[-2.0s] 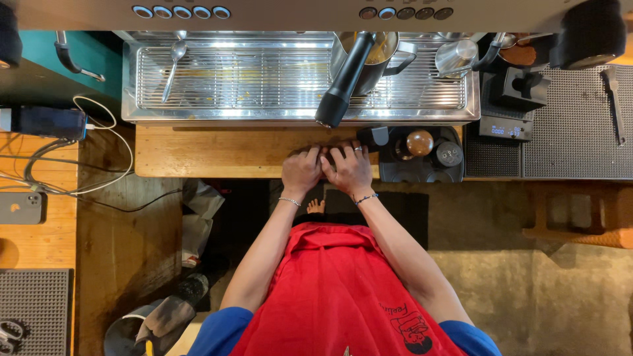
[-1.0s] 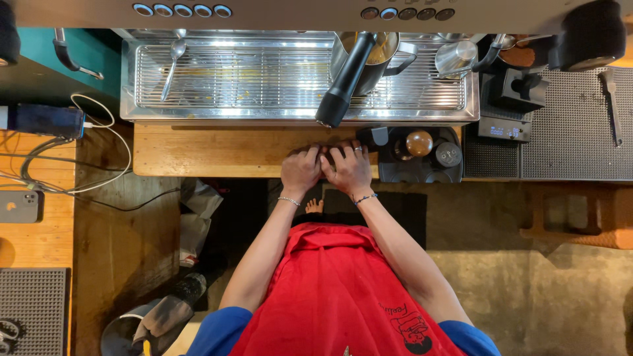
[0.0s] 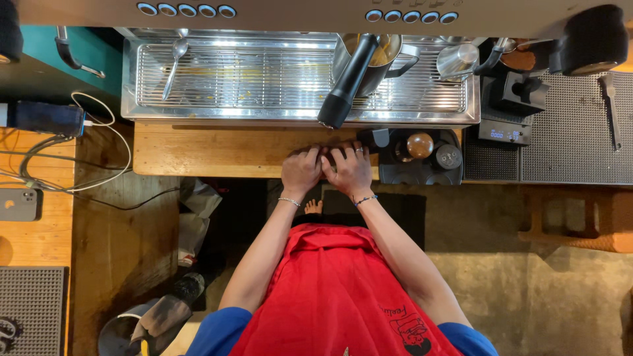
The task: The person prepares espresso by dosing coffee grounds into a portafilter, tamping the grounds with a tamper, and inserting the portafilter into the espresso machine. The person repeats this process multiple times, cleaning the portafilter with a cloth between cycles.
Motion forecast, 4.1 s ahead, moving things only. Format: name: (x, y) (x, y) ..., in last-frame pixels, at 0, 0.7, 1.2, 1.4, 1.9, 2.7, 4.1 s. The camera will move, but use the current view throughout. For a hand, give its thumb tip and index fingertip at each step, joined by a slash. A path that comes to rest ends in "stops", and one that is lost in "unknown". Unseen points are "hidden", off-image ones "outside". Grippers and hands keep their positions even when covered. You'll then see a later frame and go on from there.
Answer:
right hand: (322, 158)/(333, 151) (321, 158)/(332, 151) (322, 158)/(333, 151) (322, 158)/(333, 151) (284, 180)/(288, 159) (346, 143)/(343, 151) (446, 109)/(450, 107)

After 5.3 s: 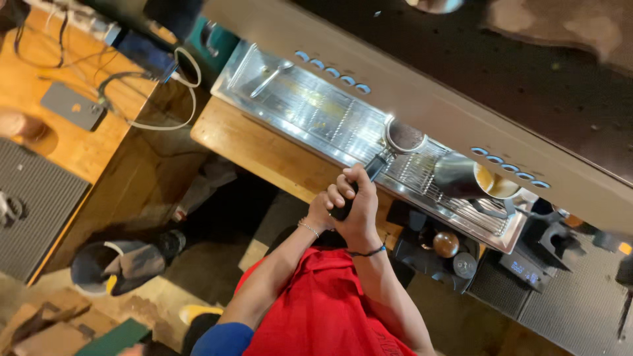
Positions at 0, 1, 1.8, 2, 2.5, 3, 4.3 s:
black-handled spouted portafilter: (384, 158) (82, 230) (102, 263) (91, 260) (102, 255) (114, 256) (67, 271)
grey-brown and yellow cloth: (133, 265) (92, 282) outside outside (96, 341) outside (52, 297)
left hand: (344, 203)/(341, 212) (107, 277)/(107, 283) outside outside outside/(109, 351) outside (54, 293)/(65, 286)
right hand: (344, 169)/(355, 186) (90, 258)/(100, 253) (117, 259)/(114, 250) (106, 260)/(101, 253) (116, 257)/(113, 249) (123, 258)/(122, 250) (86, 286)/(81, 281)

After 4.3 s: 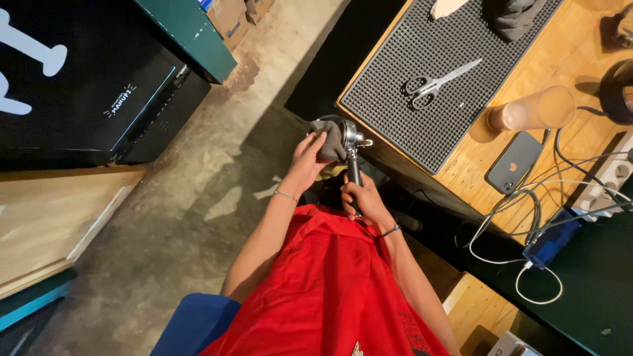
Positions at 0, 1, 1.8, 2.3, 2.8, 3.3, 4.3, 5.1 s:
black-handled spouted portafilter: (352, 156) (358, 166) (353, 173) (358, 175) (380, 178) (405, 205) outside outside
grey-brown and yellow cloth: (328, 140) (333, 152) (338, 154) (330, 165) (327, 156) (326, 162) stops
left hand: (328, 132)/(329, 131) (321, 149)/(329, 142) (331, 161)/(333, 124) (318, 153)/(320, 137) (340, 150)/(341, 148) (398, 184)/(389, 149) outside outside
right hand: (339, 187)/(344, 181) (354, 194)/(354, 185) (340, 198)/(343, 195) (348, 205)/(349, 199) (375, 215)/(375, 207) (369, 240)/(372, 231) outside outside

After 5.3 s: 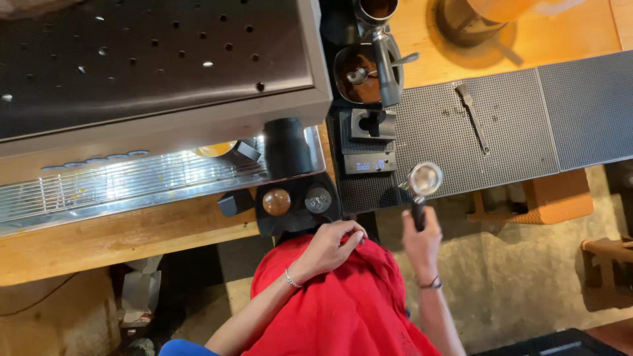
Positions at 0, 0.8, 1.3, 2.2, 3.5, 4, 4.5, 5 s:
black-handled spouted portafilter: (420, 196) (480, 113) (473, 125) stops
grey-handled portafilter with fresh grounds: (382, 42) (382, 42) (380, 32) (408, 153) (397, 123) stops
metal dosing spoon: (380, 68) (380, 68) (380, 68) (380, 68) (380, 68) (381, 61) (389, 56) (393, 72)
left hand: (362, 233)/(366, 238) (378, 205)/(379, 202) (374, 197)/(376, 194) (403, 130)/(402, 80) (355, 186)/(357, 162) (346, 191)/(359, 170) (346, 191)/(363, 175) (345, 189)/(363, 176)
right hand: (410, 215)/(414, 218) (460, 109)/(471, 101) (370, 62)/(367, 67) (411, 180)/(416, 177) (415, 52)/(428, 26) (400, 59)/(400, 50) (411, 53)/(408, 48) (411, 59)/(408, 62)

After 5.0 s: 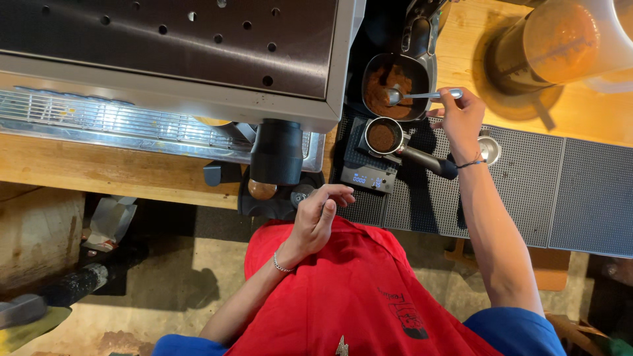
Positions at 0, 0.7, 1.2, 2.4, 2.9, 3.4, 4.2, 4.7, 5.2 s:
grey-handled portafilter with fresh grounds: (404, 149) (404, 149) (404, 149) (404, 149) (402, 150) (393, 156) (262, 237) (265, 234) (266, 232)
metal dosing spoon: (421, 96) (428, 129) (443, 127) (419, 93) (414, 94) (414, 94) hidden hidden hidden
left hand: (329, 200)/(351, 192) (337, 196)/(354, 189) (336, 197)/(354, 190) (349, 205)/(356, 215) (344, 218)/(349, 247) (322, 247)/(320, 251) (232, 271)/(238, 261) (229, 272)/(237, 262) (285, 254)/(288, 253)
right hand: (443, 89)/(440, 92) (459, 132)/(453, 131) (481, 126)/(472, 129) (443, 91)/(442, 90) (409, 184)/(419, 166) (388, 183)/(398, 173) (261, 246)/(259, 256) (262, 241)/(265, 246) (258, 236)/(270, 235)

